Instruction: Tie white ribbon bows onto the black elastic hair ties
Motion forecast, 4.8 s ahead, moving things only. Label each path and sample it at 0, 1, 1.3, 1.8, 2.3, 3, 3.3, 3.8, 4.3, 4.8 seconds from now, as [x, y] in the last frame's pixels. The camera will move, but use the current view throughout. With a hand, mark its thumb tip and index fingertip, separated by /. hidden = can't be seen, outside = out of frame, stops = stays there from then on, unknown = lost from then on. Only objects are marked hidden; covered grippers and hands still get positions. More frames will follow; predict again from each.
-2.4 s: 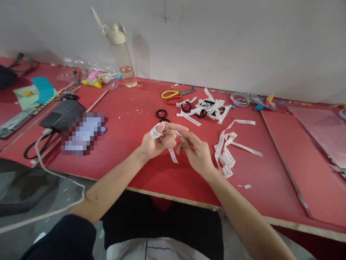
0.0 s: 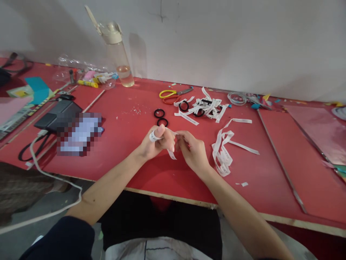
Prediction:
white printed ribbon: [161, 138] [164, 130] [167, 132] [165, 135] [166, 134] [174, 134] stops
left hand: [162, 121]/[171, 152] [165, 110]/[183, 118] [173, 116]/[189, 119] [176, 118]/[190, 115] [179, 122]/[192, 119] [174, 143]/[185, 128] [172, 142]/[183, 128] [172, 141]/[178, 133] [171, 142]/[182, 132] [170, 143]/[179, 140]
right hand: [179, 138]/[174, 136] [172, 144]/[170, 143] [169, 147]/[162, 141] [172, 151]/[159, 138] [167, 155]/[157, 142] [171, 144]/[170, 140] [175, 140]/[174, 142] [175, 139]/[175, 143] [176, 142]/[171, 139] [176, 141]/[175, 142]

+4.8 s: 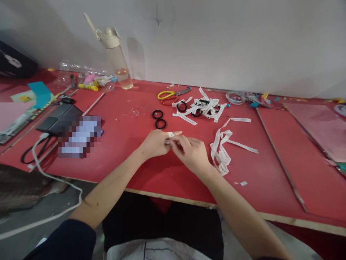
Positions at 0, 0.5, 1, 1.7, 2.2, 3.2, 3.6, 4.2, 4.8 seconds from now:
white printed ribbon: [170, 136] [171, 137] [170, 140] [173, 139] [168, 134] [152, 123] [158, 126] [162, 131] [165, 139]
black elastic hair tie: hidden hidden hidden hidden hidden [168, 135] [174, 131] [178, 129] [177, 130]
left hand: [168, 144]/[177, 140] [167, 146]/[175, 143] [171, 145]/[168, 147] [178, 145]/[169, 147] [180, 135]/[181, 139] [152, 104]/[159, 129] [160, 111]/[166, 132] [170, 124]/[171, 142] [178, 143]/[177, 148]
right hand: [173, 141]/[173, 142] [170, 145]/[170, 143] [175, 143]/[174, 144] [182, 135]/[182, 132] [189, 128]/[195, 117] [172, 142]/[167, 141] [176, 134]/[177, 135] [177, 132]/[178, 134] [175, 139]/[179, 135]

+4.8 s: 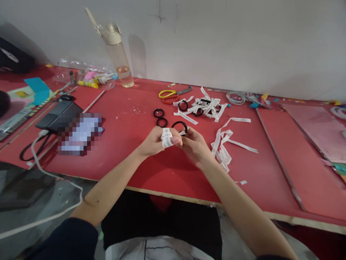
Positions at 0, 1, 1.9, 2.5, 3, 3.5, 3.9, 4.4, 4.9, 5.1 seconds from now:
white printed ribbon: [168, 137] [160, 128] [156, 124] [156, 125] [160, 128] [159, 127] [157, 125] [161, 127] [163, 128] [165, 129]
black elastic hair tie: [180, 129] [187, 135] [183, 138] [178, 141] [178, 138] [179, 138] [182, 135] [174, 139] [177, 136] [179, 135]
left hand: [181, 141]/[180, 147] [164, 120]/[170, 138] [151, 104]/[160, 129] [156, 107]/[162, 131] [167, 118]/[168, 136] [165, 117]/[166, 134] [163, 114]/[165, 133] [168, 118]/[168, 135] [173, 120]/[171, 137] [176, 122]/[173, 138]
right hand: [177, 138]/[181, 134] [180, 139]/[189, 142] [178, 140]/[184, 142] [174, 140]/[177, 134] [180, 138]/[177, 134] [179, 137]/[178, 131] [181, 132]/[179, 127] [176, 138]/[171, 132] [178, 135]/[175, 129] [179, 134]/[177, 128]

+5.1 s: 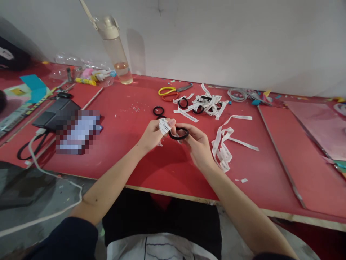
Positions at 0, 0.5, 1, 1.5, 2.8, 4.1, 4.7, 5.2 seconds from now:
black elastic hair tie: [179, 133] [179, 134] [177, 130] [174, 125] [178, 123] [178, 126] [176, 131] [177, 129]
left hand: [176, 120]/[173, 136] [181, 125]/[171, 137] [175, 117]/[172, 133] [171, 111]/[170, 130] [174, 114]/[177, 128] [176, 116]/[181, 115] [172, 114]/[185, 115] [173, 115]/[187, 118]
right hand: [179, 131]/[177, 126] [175, 135]/[173, 127] [171, 137]/[175, 123] [172, 139]/[171, 134] [172, 138]/[166, 134] [173, 139]/[165, 136] [172, 138]/[162, 136] [173, 137]/[165, 133]

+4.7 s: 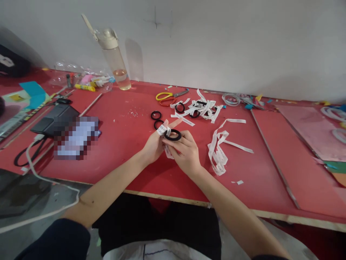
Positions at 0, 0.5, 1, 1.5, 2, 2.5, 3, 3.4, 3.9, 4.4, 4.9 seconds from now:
white printed ribbon: [163, 131] [163, 132] [164, 133] [164, 132] [166, 132] [166, 131] [168, 133] [169, 134] [169, 134] [170, 135] [165, 132]
black elastic hair tie: [172, 135] [173, 133] [174, 132] [174, 131] [176, 129] [176, 128] [179, 131] [180, 132] [181, 132] [182, 130] [176, 123]
left hand: [169, 119]/[182, 120] [170, 120]/[184, 122] [172, 122]/[184, 123] [173, 122]/[184, 125] [171, 121]/[183, 128] [172, 120]/[181, 129] [175, 122]/[186, 128] [176, 123]/[184, 121] [177, 124]/[184, 122] [175, 126]/[183, 128] [172, 122]/[179, 118]
right hand: [169, 142]/[159, 140] [170, 141]/[162, 137] [170, 140]/[162, 141] [172, 138]/[164, 136] [173, 137]/[167, 136] [173, 136]/[169, 135] [174, 138]/[175, 146] [175, 139]/[177, 149] [175, 140]/[172, 143] [177, 141]/[173, 141] [173, 138]/[167, 133]

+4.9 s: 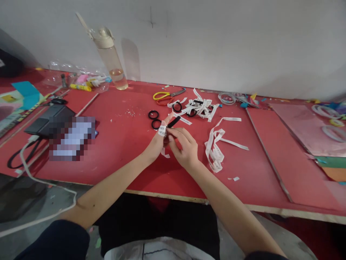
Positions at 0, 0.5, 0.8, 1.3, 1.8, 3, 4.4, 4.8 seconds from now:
black elastic hair tie: [174, 122] [174, 125] [175, 126] [175, 129] [173, 131] [175, 132] [160, 120] [167, 127]
left hand: [169, 121]/[176, 117] [170, 119]/[178, 118] [171, 121]/[179, 117] [171, 121]/[181, 117] [171, 122]/[179, 115] [172, 124]/[179, 118] [163, 121]/[163, 107] [169, 127]/[172, 112]
right hand: [171, 137]/[165, 132] [171, 134]/[169, 136] [172, 134]/[172, 135] [176, 136]/[182, 128] [175, 137]/[171, 136] [174, 135]/[170, 130] [169, 140]/[174, 138] [167, 139]/[166, 145]

